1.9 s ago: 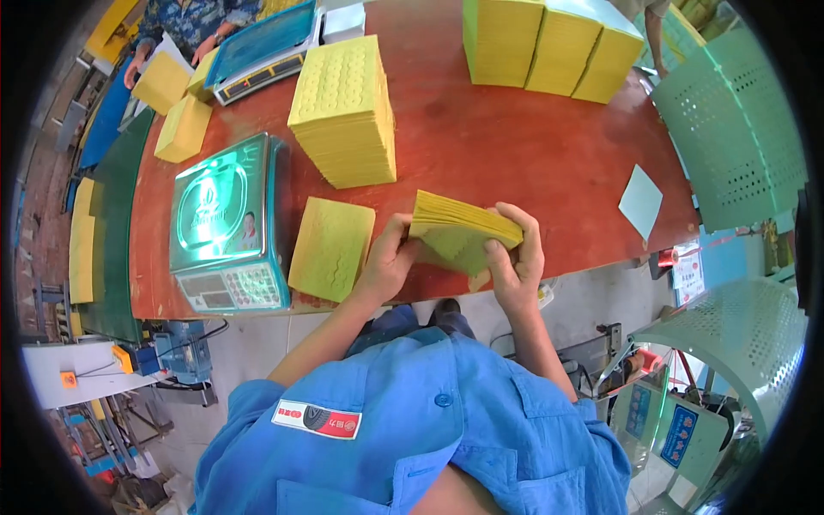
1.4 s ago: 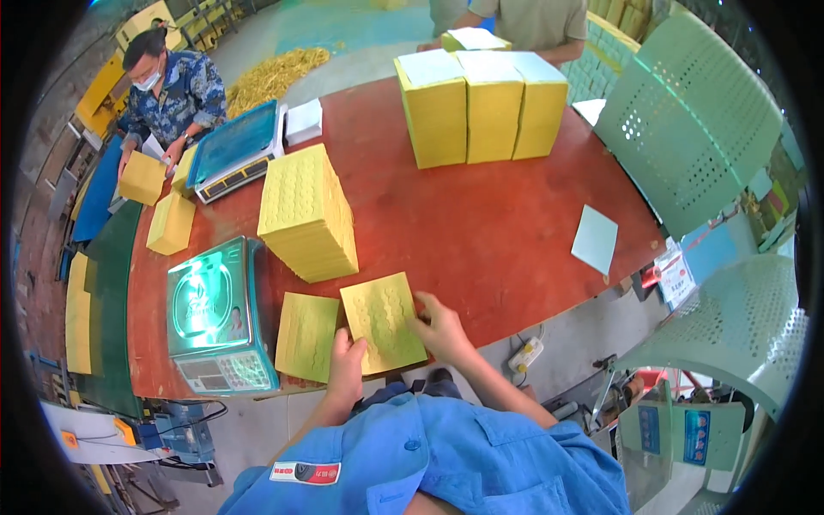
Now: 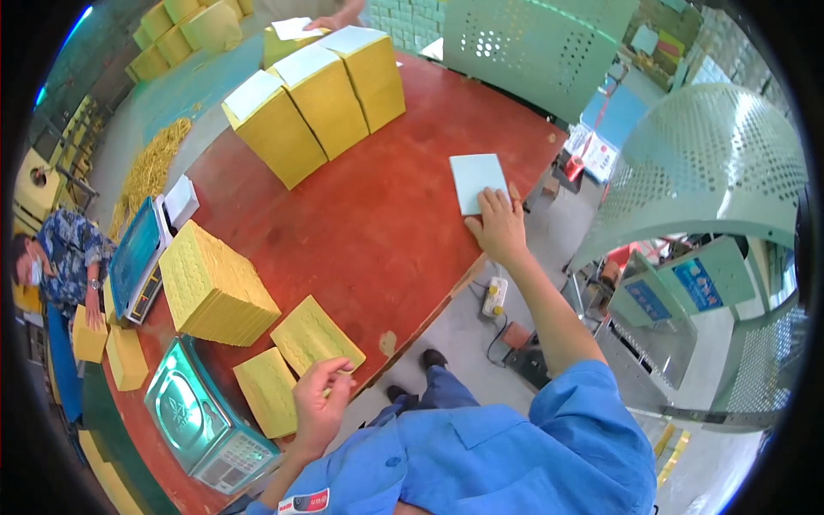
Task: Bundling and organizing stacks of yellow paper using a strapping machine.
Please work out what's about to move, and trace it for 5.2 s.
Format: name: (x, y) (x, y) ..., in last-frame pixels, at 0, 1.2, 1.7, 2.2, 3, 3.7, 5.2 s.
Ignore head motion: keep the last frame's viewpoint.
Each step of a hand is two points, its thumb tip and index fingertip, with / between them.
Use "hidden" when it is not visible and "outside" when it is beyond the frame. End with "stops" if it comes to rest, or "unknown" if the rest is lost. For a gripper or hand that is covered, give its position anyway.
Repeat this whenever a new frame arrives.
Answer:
white paper sheet: (480, 183) (386, 224) (391, 214) (400, 217) (406, 236) (426, 355) (630, 426)
tall yellow paper stack with white cover: (274, 131) (274, 131) (274, 131) (274, 131) (271, 168) (376, 320) (604, 409)
left hand: (345, 377)/(347, 363) (357, 220)/(359, 231) (364, 214)/(372, 215) (374, 214)/(378, 213) (252, 111)/(250, 121) (358, 271)/(339, 220) (606, 381)/(605, 375)
right hand: (473, 224)/(487, 194) (405, 218)/(400, 216) (415, 202)/(419, 210) (417, 212)/(430, 215) (435, 225)/(432, 223) (442, 360)/(428, 344) (632, 427)/(632, 415)

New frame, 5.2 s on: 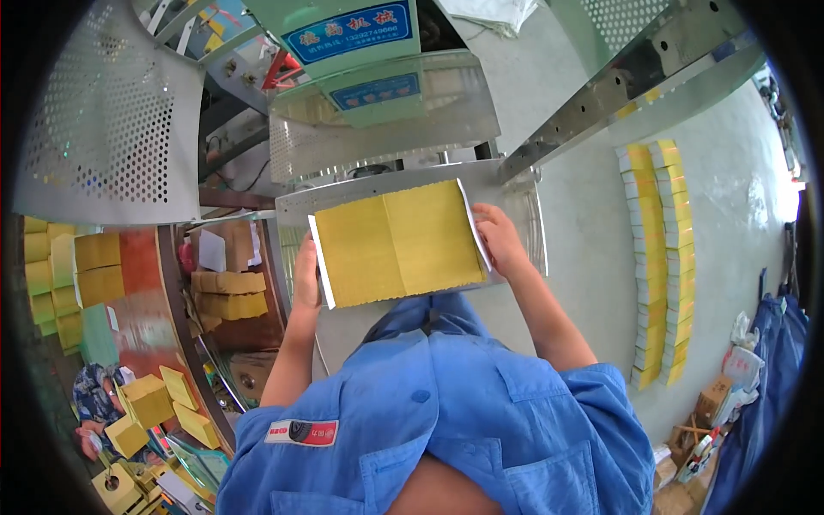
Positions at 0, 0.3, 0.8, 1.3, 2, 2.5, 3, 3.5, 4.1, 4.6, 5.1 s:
tall yellow paper stack with white cover: (398, 243) (401, 243) (408, 245) (407, 228) (460, 181) (445, 184) (420, 185) (408, 230) (416, 228) (413, 169) (412, 155)
left hand: (308, 241)/(327, 227) (313, 247)/(327, 232) (327, 252)/(338, 238) (334, 238)/(356, 229) (387, 211)/(389, 186) (378, 212)/(389, 194) (330, 212)/(344, 194) (329, 232)/(351, 235) (330, 225)/(354, 223) (340, 181)/(357, 164) (349, 167)/(364, 157)
right hand: (479, 226)/(472, 210) (468, 223)/(463, 213) (482, 217)/(470, 212) (481, 204)/(468, 191) (553, 192)/(553, 187) (494, 202)/(489, 174) (497, 219)/(493, 196) (479, 222)/(479, 225) (497, 212)/(488, 221) (485, 162)/(465, 151) (483, 147)/(464, 138)

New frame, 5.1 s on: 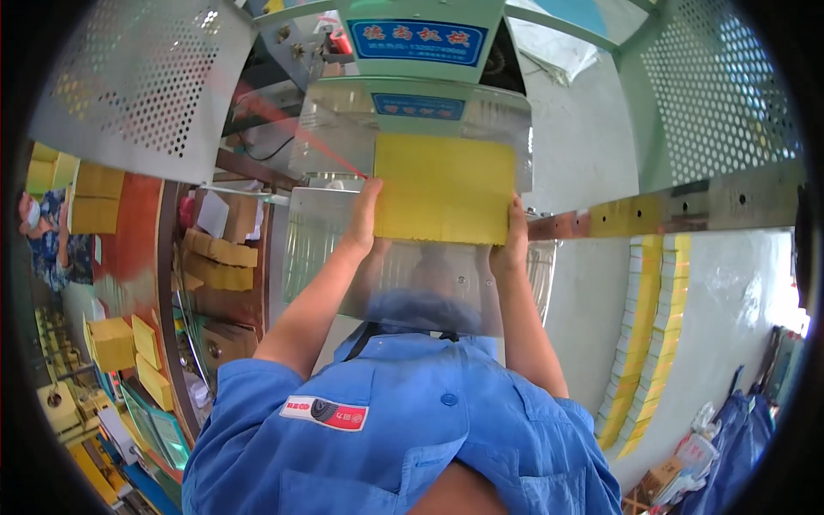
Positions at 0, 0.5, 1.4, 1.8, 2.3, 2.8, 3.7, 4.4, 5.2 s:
white paper sheet: hidden (514, 178) (479, 238) hidden hidden hidden (648, 370) hidden hidden
tall yellow paper stack with white cover: (444, 188) (455, 186) (412, 235) (390, 254) (396, 248) (445, 318) (640, 352) (667, 266) (650, 233)
left hand: (379, 183)/(396, 176) (386, 181)/(398, 171) (341, 224)/(348, 223) (323, 234)/(327, 225) (319, 203)/(333, 209) (420, 261)/(429, 267) (642, 313)/(641, 321) (658, 243)/(659, 251) (636, 217)/(634, 227)
right hand: (518, 203)/(500, 186) (510, 199)/(498, 190) (470, 258)/(469, 244) (466, 273)/(464, 266) (470, 263)/(463, 262) (502, 351)/(500, 337) (664, 373)/(666, 363) (679, 276)/(675, 271) (664, 244)/(664, 243)

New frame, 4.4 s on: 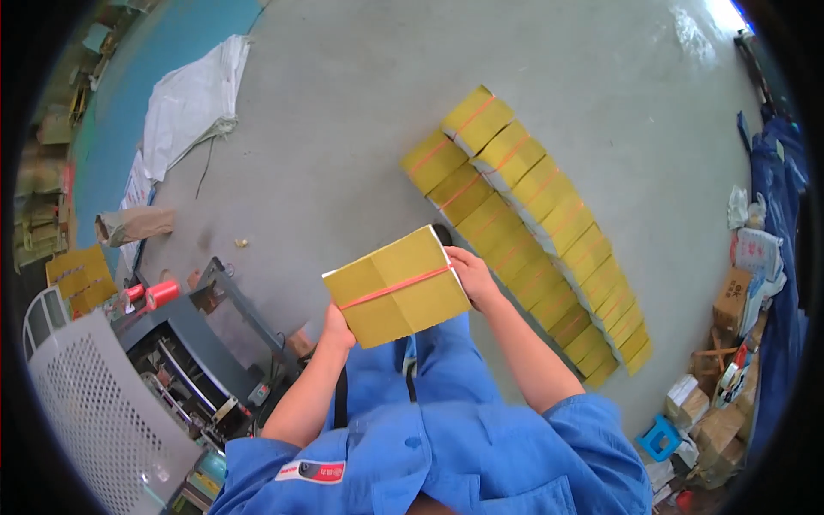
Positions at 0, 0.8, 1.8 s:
tall yellow paper stack with white cover: (397, 286) (429, 167) hidden
left hand: (343, 284)/(365, 279) (389, 175)/(406, 178) (331, 374)/(333, 376)
right hand: (450, 261)/(441, 255) (462, 158)/(467, 150) (438, 290)/(431, 288)

